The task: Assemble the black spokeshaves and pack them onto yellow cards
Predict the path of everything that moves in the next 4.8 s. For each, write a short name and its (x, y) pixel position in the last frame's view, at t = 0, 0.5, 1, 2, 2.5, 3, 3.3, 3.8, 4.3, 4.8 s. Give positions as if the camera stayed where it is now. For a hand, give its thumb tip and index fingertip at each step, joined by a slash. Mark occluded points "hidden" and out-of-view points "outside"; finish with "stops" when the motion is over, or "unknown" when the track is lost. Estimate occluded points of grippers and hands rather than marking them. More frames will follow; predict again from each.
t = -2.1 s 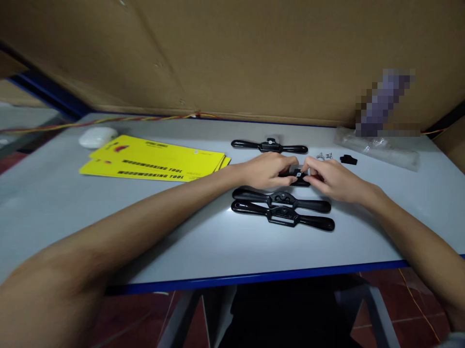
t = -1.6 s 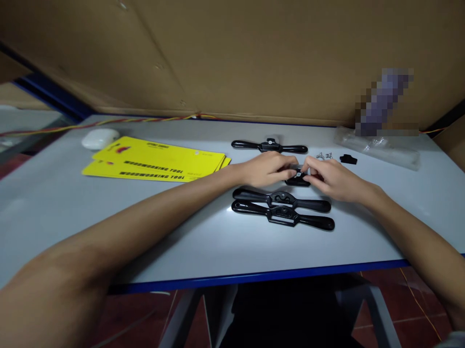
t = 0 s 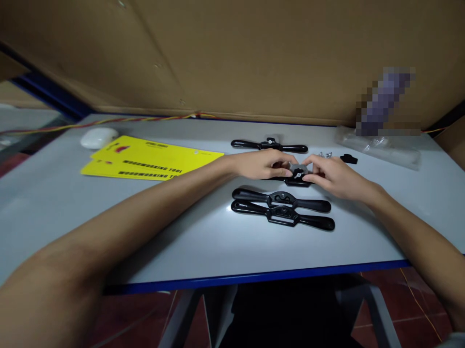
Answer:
left hand: (292, 175)/(293, 176) (293, 176)/(294, 177) (293, 176)/(295, 177) (293, 188)/(300, 171) (293, 189)/(299, 174) (293, 189)/(296, 176) (292, 188)/(294, 175) (298, 183)/(295, 176) (297, 182)/(289, 177) (297, 179)/(289, 177)
right hand: (304, 177)/(301, 171) (304, 178)/(303, 172) (305, 177)/(303, 173) (305, 177)/(305, 173) (305, 177)/(305, 174) (306, 177)/(305, 175) (305, 178)/(305, 174) (305, 179)/(305, 178) (302, 177)/(303, 182) (301, 177)/(304, 184)

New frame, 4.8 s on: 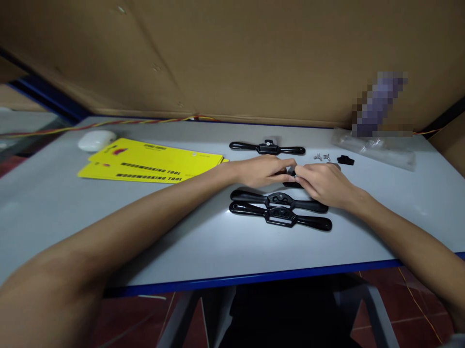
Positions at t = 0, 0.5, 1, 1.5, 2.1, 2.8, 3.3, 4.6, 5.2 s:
black spokeshave: (293, 180) (294, 181) (283, 174) (276, 165) (269, 157) stops
black spokeshave: (279, 201) (279, 201) (279, 201) (279, 201) (279, 201) (293, 189) stops
grey metal blade: hidden hidden (333, 170) (332, 169) (329, 165) (306, 177) hidden (297, 181) (290, 182)
black cap plate: hidden hidden hidden hidden hidden hidden (344, 160) (342, 158) (293, 179)
left hand: (294, 180)/(287, 178) (293, 179)/(287, 179) (278, 172)/(270, 168) (287, 174)/(279, 158) (288, 152)/(271, 152) (298, 185)/(283, 186) (289, 172)/(282, 181) (294, 184)/(290, 185) (287, 175)/(282, 181)
right hand: (299, 178)/(302, 185) (303, 175)/(305, 184) (341, 151)/(340, 156) (330, 177)/(337, 169) (326, 173)/(340, 171) (305, 178)/(329, 186) (290, 188)/(294, 191) (345, 162)/(335, 155) (298, 180)/(290, 182)

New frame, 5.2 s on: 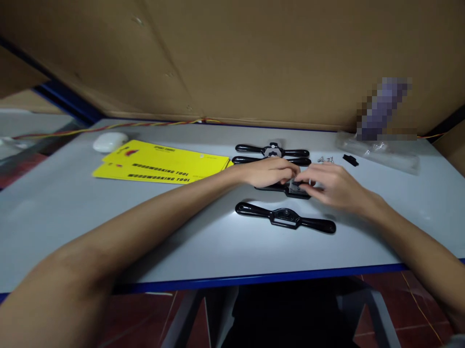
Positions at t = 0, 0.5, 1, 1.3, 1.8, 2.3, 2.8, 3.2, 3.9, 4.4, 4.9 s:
small silver screw: hidden hidden hidden (312, 170) (302, 186) stops
left hand: (291, 177)/(286, 183) (297, 192)/(292, 188) (297, 195)/(290, 188) (297, 193)/(289, 188) (298, 192)/(291, 189) (297, 191)/(288, 188) (295, 193)/(286, 187) (296, 193)/(288, 188) stops
right hand: (302, 183)/(294, 185) (332, 154)/(327, 151) (322, 167)/(313, 169) (320, 170)/(308, 173) (307, 184)/(305, 192) (302, 187)/(299, 193) (300, 189)/(291, 194) (303, 187)/(304, 194) (303, 190)/(312, 199) (301, 190)/(302, 191) (307, 191)/(312, 196)

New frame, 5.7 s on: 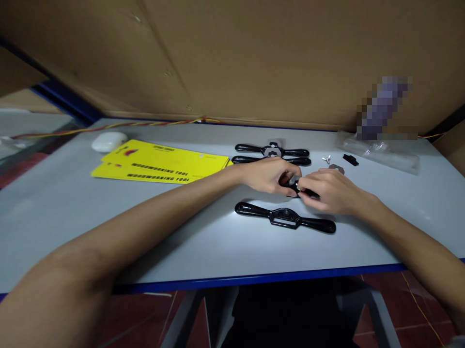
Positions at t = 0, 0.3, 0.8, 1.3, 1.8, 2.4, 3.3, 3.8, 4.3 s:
right hand: (303, 191)/(305, 196) (297, 190)/(297, 188) (307, 194)/(309, 200) (307, 188)/(299, 189) (305, 190)/(306, 192) (302, 192)/(305, 199) (307, 190)/(300, 193) (307, 193)/(304, 196) (309, 190)/(303, 182)

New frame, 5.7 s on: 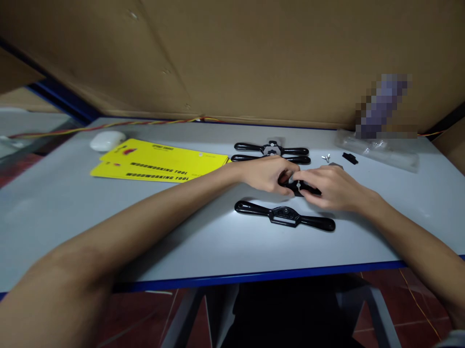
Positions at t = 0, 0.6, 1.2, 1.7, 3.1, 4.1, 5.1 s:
right hand: (306, 188)/(295, 186) (303, 192)/(305, 198) (308, 187)/(293, 185) (312, 188)/(294, 185) (305, 188)/(299, 186) (298, 185)/(302, 187) (307, 185)/(297, 184)

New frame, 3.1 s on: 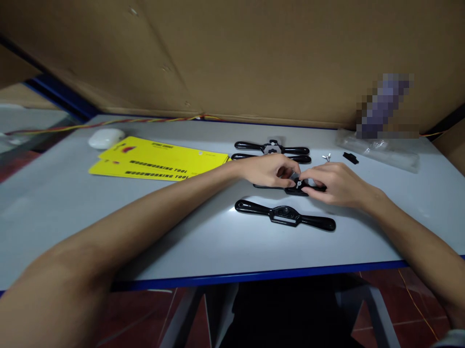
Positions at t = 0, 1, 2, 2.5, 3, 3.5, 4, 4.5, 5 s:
black spokeshave: (297, 188) (296, 186) (297, 184) (295, 181) (293, 182) (294, 179) (282, 172) (280, 166) (280, 166)
black spokeshave: (285, 215) (285, 215) (285, 215) (285, 215) (285, 215) (285, 215) (285, 215) (287, 218) (295, 190)
left hand: (294, 187)/(293, 185) (293, 193)/(286, 184) (296, 190)/(293, 184) (294, 190)/(294, 181) (289, 189)/(283, 182) (292, 189)/(281, 186) (282, 177)/(274, 168) (294, 231)/(282, 212) (297, 198)/(292, 189)
right hand: (306, 187)/(300, 185) (299, 185)/(302, 186) (307, 185)/(298, 183) (300, 183)/(305, 184) (294, 182)/(300, 186) (291, 181)/(298, 187) (330, 160)/(327, 160) (333, 175)/(338, 169) (333, 193)/(336, 181)

